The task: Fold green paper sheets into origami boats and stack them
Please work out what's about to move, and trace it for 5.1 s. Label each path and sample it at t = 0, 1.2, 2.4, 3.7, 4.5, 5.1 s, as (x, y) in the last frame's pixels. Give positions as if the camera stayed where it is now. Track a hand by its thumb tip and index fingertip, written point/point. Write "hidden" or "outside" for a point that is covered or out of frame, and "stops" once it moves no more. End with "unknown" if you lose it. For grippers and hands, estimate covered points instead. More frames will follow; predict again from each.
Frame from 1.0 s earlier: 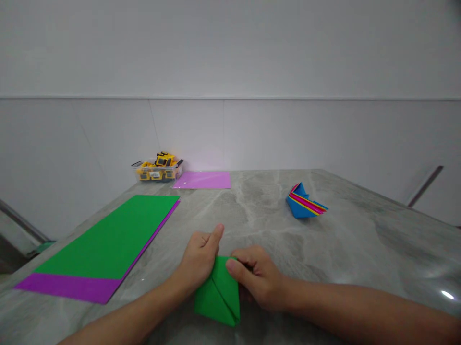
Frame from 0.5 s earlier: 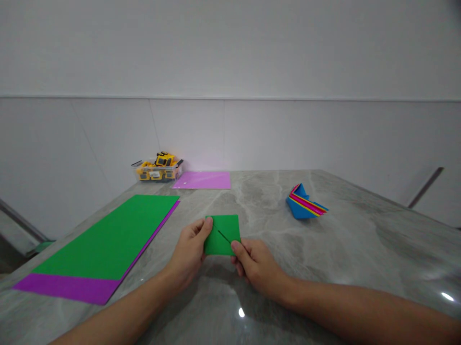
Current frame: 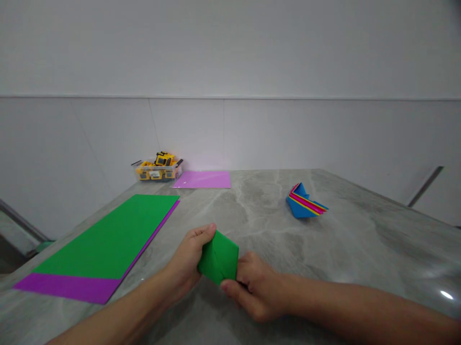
green origami paper boat: (219, 258) (221, 275) (213, 281) (219, 257) (230, 261) (231, 258)
right hand: (225, 287)/(239, 298) (217, 311)/(232, 319) (219, 275)/(237, 311) (234, 265)/(224, 255) (233, 248)/(229, 258) (234, 248)/(229, 245)

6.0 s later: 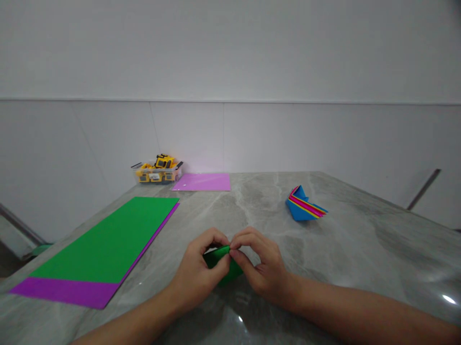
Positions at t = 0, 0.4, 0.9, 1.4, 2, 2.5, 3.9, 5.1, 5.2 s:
green origami paper boat: (226, 264) (226, 263) (225, 266) (226, 268) (225, 267) (226, 254) (224, 277) (229, 274) (229, 273)
left hand: (231, 254)/(230, 253) (229, 254)/(229, 253) (227, 255)/(227, 255) (224, 254)/(226, 253) (220, 247)/(222, 245) (224, 239)/(225, 235) (228, 247)/(219, 266) (230, 239)/(225, 260) (229, 238)/(224, 258)
right hand: (237, 252)/(232, 252) (237, 252)/(232, 253) (235, 253)/(233, 254) (237, 252)/(235, 252) (240, 248)/(236, 247) (229, 256)/(227, 236) (228, 255)/(230, 259) (232, 238)/(233, 243) (233, 237)/(234, 243)

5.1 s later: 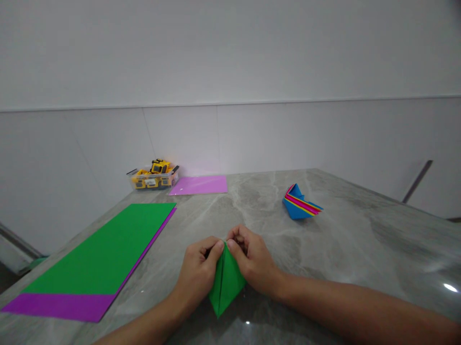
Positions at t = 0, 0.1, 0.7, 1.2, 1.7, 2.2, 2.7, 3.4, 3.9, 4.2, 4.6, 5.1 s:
green origami paper boat: (225, 278) (225, 276) (224, 270) (224, 269) (221, 275) (223, 269) (212, 256) (209, 265) (199, 251) (200, 249) (211, 238) (208, 251)
left hand: (226, 242)/(221, 264) (225, 241)/(220, 262) (220, 236)/(213, 258) (220, 236)/(217, 256) (222, 240)/(216, 261) (219, 238)/(208, 257) (194, 220)/(199, 230) (195, 235)/(207, 244) (174, 209)/(177, 217) (171, 207)/(172, 213) (203, 237)/(216, 220) (216, 232)/(217, 233)
right hand: (228, 241)/(228, 246) (228, 240)/(229, 245) (231, 236)/(231, 242) (224, 240)/(229, 257) (222, 238)/(227, 271) (224, 237)/(236, 259) (231, 232)/(236, 257) (219, 272)/(237, 281) (226, 267)/(234, 284) (230, 267)/(238, 286) (235, 252)/(244, 272) (222, 266)/(241, 282)

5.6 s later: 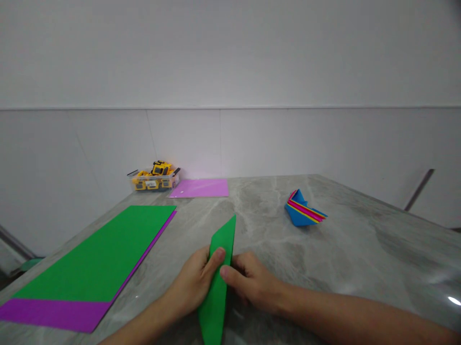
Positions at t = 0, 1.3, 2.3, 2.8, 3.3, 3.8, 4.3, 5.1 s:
green origami paper boat: (218, 282) (224, 279) (224, 247) (228, 278) (234, 280) (232, 293) (231, 285) (235, 296)
left hand: (229, 249)/(223, 271) (228, 233)/(227, 269) (211, 251)/(216, 253) (221, 255)/(220, 277) unknown
right hand: (220, 269)/(233, 291) (224, 258)/(228, 282) (232, 250)/(228, 250) (231, 251)/(235, 268) (227, 247)/(240, 270) (229, 255)/(229, 267) (227, 248)/(229, 267) (227, 256)/(249, 270)

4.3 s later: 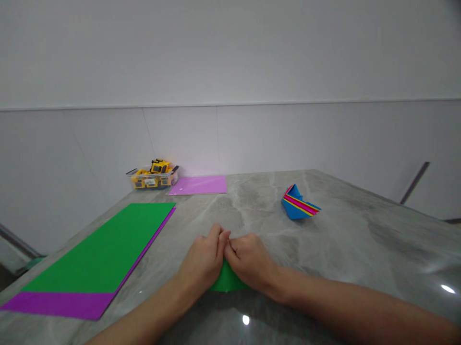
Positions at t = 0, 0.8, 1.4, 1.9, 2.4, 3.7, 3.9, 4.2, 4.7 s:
green origami paper boat: (228, 276) (230, 285) (226, 270) (231, 273) (219, 294) (230, 268) (226, 261) (226, 253) (229, 266)
left hand: (225, 233)/(227, 245) (228, 229)/(217, 260) (226, 256)/(217, 265) (229, 261)/(225, 275) (238, 278)/(241, 283) (232, 246)/(226, 269) (223, 241)/(213, 264) (210, 239)/(204, 257) (219, 239)/(218, 253)
right hand: (224, 242)/(227, 260) (224, 249)/(244, 261) (235, 231)/(242, 241) (222, 240)/(240, 255) (218, 250)/(236, 276) (221, 233)/(241, 258) (222, 231)/(235, 258) (229, 226)/(239, 246) (221, 233)/(233, 256)

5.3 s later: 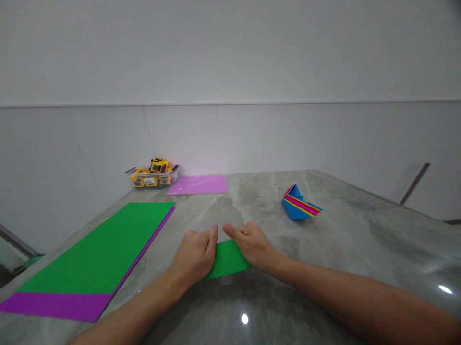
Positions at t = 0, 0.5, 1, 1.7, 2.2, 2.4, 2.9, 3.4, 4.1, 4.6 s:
green origami paper boat: (228, 260) (225, 250) (232, 249) (224, 253) (220, 261) (224, 265) (220, 257) (223, 259) (217, 261) (220, 268)
left hand: (219, 229)/(210, 254) (207, 220)/(199, 244) (230, 272)/(230, 243) (223, 239)/(229, 258) (229, 248)/(225, 252) (228, 248)/(224, 262) (223, 238)/(224, 250) (223, 238)/(228, 244) (222, 240)/(222, 244) (214, 249)/(212, 248)
right hand: (221, 225)/(243, 245) (227, 215)/(246, 237) (235, 214)/(242, 234) (231, 233)/(230, 239) (222, 250)/(219, 246) (224, 255)/(227, 261) (221, 244)/(219, 247) (222, 248)/(224, 252) (217, 260)/(212, 246) (211, 266)/(213, 250)

